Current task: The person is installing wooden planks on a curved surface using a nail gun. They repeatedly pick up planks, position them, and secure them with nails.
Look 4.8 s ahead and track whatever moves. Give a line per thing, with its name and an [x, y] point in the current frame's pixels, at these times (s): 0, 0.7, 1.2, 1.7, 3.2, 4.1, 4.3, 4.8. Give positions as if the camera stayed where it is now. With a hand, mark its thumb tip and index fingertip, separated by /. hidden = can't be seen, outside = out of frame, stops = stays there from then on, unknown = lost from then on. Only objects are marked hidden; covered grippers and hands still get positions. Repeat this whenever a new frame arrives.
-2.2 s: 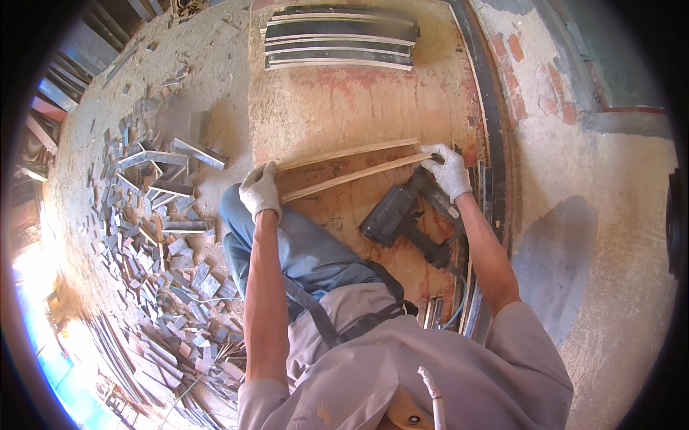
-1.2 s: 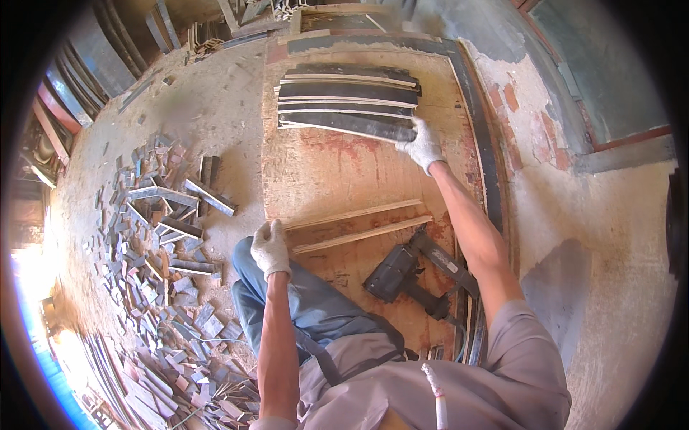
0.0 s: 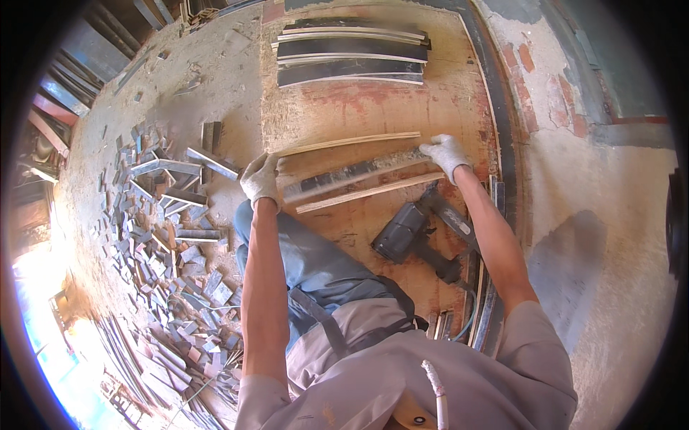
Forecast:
plywood strip with pale edge: [347, 142] [346, 141] [343, 144] [344, 162] [349, 164] [371, 154] [372, 155] hidden
speckled black plywood strip: [353, 174] [348, 154] [342, 152] [347, 171] [352, 177] [349, 171] stops
left hand: [275, 156]/[269, 154] [264, 154]/[264, 155] [266, 160]/[266, 159] [275, 187]/[271, 182] [271, 194]/[266, 191] [380, 170]/[362, 150] [388, 174]/[371, 154] [378, 155]/[371, 154]
right hand: [419, 145]/[429, 140] [425, 138]/[423, 137] [412, 134]/[410, 133] [414, 146]/[413, 147] [416, 156]/[416, 153] [412, 151]/[414, 152] [413, 154]/[416, 154] [414, 152]/[418, 149]

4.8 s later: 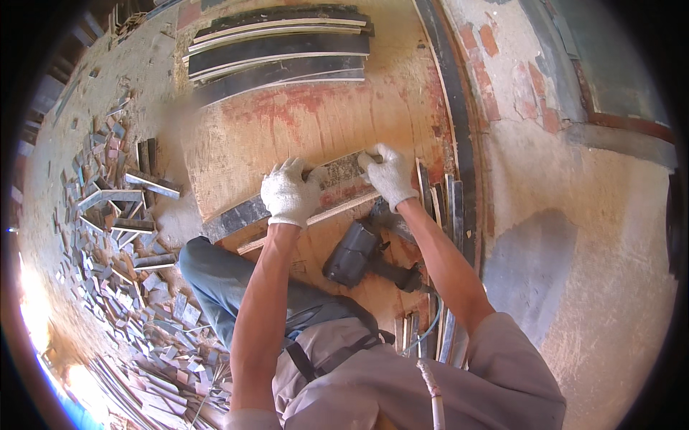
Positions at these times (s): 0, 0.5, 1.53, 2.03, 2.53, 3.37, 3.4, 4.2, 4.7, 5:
dark gray pneumatic nail gun: [368, 253] [373, 249] [420, 187] [408, 191] [409, 195] [401, 212] [401, 212] [371, 224] [356, 229] [353, 228]
plywood strip with pale edge: hidden hidden hidden hidden hidden [321, 177] [321, 177] [332, 159] [328, 170] [334, 156]
speckled black plywood strip: [289, 193] [286, 203] [283, 203] [281, 206] [278, 202] [320, 195] [320, 195] [330, 173] [328, 178] [335, 164]
left hand: [319, 172]/[311, 172] [319, 171]/[309, 171] [321, 171]/[312, 173] [323, 170]/[314, 172] [214, 203]/[199, 219] [256, 191]/[264, 193] [256, 191]/[264, 193] [274, 187]/[278, 186] [277, 185]/[285, 185] [275, 186]/[280, 180]
right hand: [360, 161]/[365, 156] [369, 271]/[388, 235] [411, 199]/[404, 193] [398, 205]/[389, 199] [401, 205]/[392, 201] [387, 222]/[385, 222] [386, 221]/[385, 223] [355, 239]/[353, 236] [343, 248]/[347, 251] [340, 245]/[342, 248]

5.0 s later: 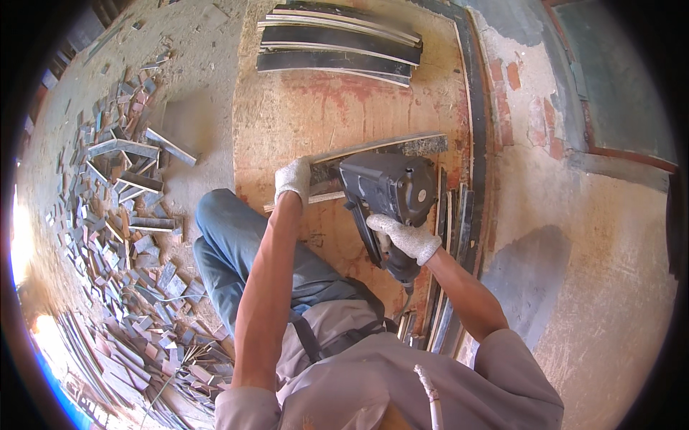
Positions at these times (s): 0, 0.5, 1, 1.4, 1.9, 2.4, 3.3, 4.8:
dark gray pneumatic nail gun: [388, 202] [433, 224] [422, 250] [414, 253] stops
plywood strip with pale edge: [372, 145] [324, 138] [167, 143] stops
mottled gray plywood strip: [326, 197] [326, 197] [326, 197] [326, 197] [326, 197] [336, 196] [344, 197] [341, 187]
speckled black plywood strip: [371, 153] [326, 150] [173, 140] stops
dark plywood strip with pale edge: [335, 61] [335, 61] [335, 61] [335, 61] [324, 93] [324, 160] [324, 160] [315, 162]
left hand: [303, 166]/[309, 162] [252, 143]/[259, 147] [261, 199]/[245, 176] [286, 212]/[282, 194] [258, 180]/[237, 168] [256, 170]/[239, 164] [246, 170]/[245, 169] [235, 168]/[239, 169]
right hand: [369, 220]/[368, 225] [408, 250]/[420, 229] [409, 265]/[434, 243] [406, 99]/[418, 72] [403, 123]/[394, 110] [392, 200]/[403, 170] [413, 192]/[418, 181] [416, 180]/[417, 171]

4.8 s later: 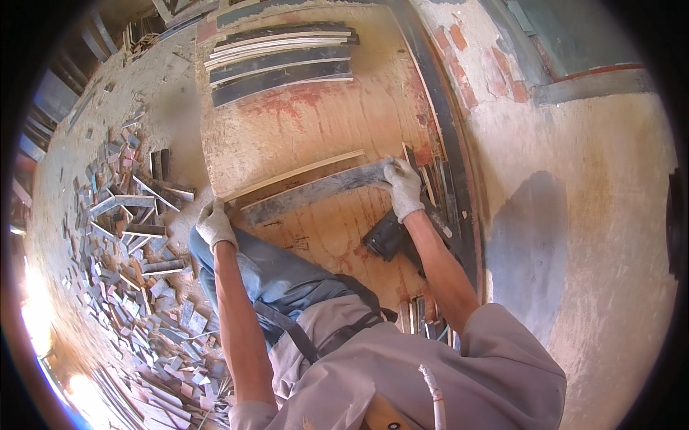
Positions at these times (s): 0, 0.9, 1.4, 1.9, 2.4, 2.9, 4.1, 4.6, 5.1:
dark gray pneumatic nail gun: [398, 236] [398, 236] [398, 236] [398, 236] [398, 236] [398, 236] [417, 226] [415, 169] [418, 168]
mottled gray plywood strip: [317, 190] [300, 186] [301, 190] [301, 191] [302, 189] [306, 181] [302, 183] stops
left hand: [217, 197]/[221, 197] [231, 205]/[226, 203] [233, 211]/[226, 206] [230, 213]/[224, 209] [229, 214]/[223, 211] [270, 187]/[261, 175] [311, 173]/[303, 174] stops
right hand: [386, 164]/[386, 156] [367, 161]/[366, 159] [371, 165]/[370, 162] [369, 165]/[372, 166] [368, 160]/[374, 161] [368, 158]/[373, 161] [414, 243]/[425, 220] [405, 183]/[398, 179] [406, 181]/[400, 180]

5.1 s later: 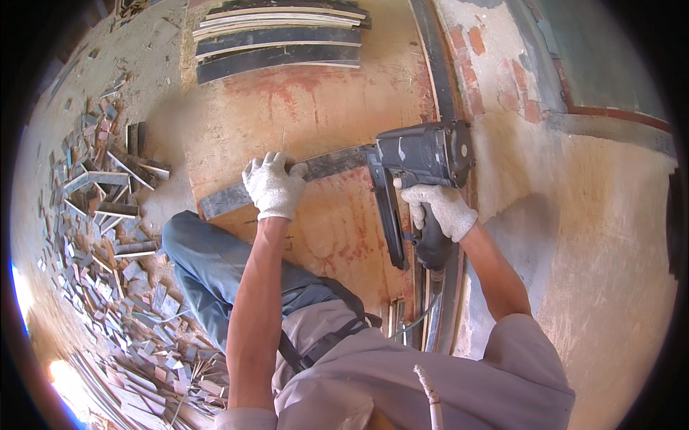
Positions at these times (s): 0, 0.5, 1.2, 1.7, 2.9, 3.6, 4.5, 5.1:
dark gray pneumatic nail gun: [418, 177] [398, 178] [386, 180] [394, 213] [366, 227] [366, 229] [359, 235] [359, 235]
mottled gray plywood strip: [284, 178] [275, 182] [273, 183] [323, 187] [326, 189] [325, 186] [99, 194] [99, 194]
dark plywood strip with pale edge: hidden hidden hidden [324, 167] [330, 166] [330, 164] [108, 181] [108, 181]
black-faced plywood strip: [277, 57] [277, 57] [277, 57] [277, 57] [277, 57] [277, 57] [277, 57] [266, 78]
left hand: [300, 167]/[292, 168] [299, 167]/[292, 168] [222, 177]/[208, 191] [257, 200]/[260, 199] [269, 201]/[274, 200] [269, 200]/[274, 199] [222, 215]/[214, 211] [195, 207]/[185, 201]
right hand: [404, 191]/[396, 186] [388, 190]/[386, 197] [375, 196]/[368, 194] [381, 229]/[379, 227] [350, 244]/[351, 245] [353, 256]/[355, 249] [347, 101]/[359, 66] [331, 98]/[330, 93]

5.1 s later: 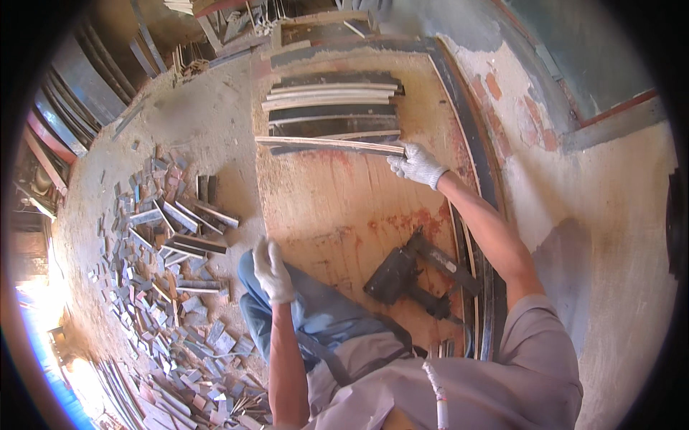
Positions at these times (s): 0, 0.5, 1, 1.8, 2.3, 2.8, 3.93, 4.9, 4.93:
black-faced plywood strip: [332, 143] [344, 231] [346, 224] [341, 221] [346, 220] [345, 222] [355, 220] [343, 221] [343, 222]
smooth black plywood strip: [328, 148] [328, 148] [328, 148] [335, 148] [343, 156] [342, 174] [359, 231] [347, 229] [346, 229]
left hand: [272, 243]/[262, 238] [273, 228]/[261, 215] [283, 244]/[278, 235] [284, 242]/[275, 231] [285, 244]/[277, 233] [281, 239]/[274, 232] [275, 238]/[275, 240] stops
right hand: [385, 159]/[384, 156] [420, 228]/[395, 204] [417, 204]/[401, 200] [390, 151]/[391, 136] [401, 161]/[402, 157] [394, 186]/[397, 170] [436, 202]/[431, 202] [409, 209]/[408, 212] [409, 210]/[409, 214]

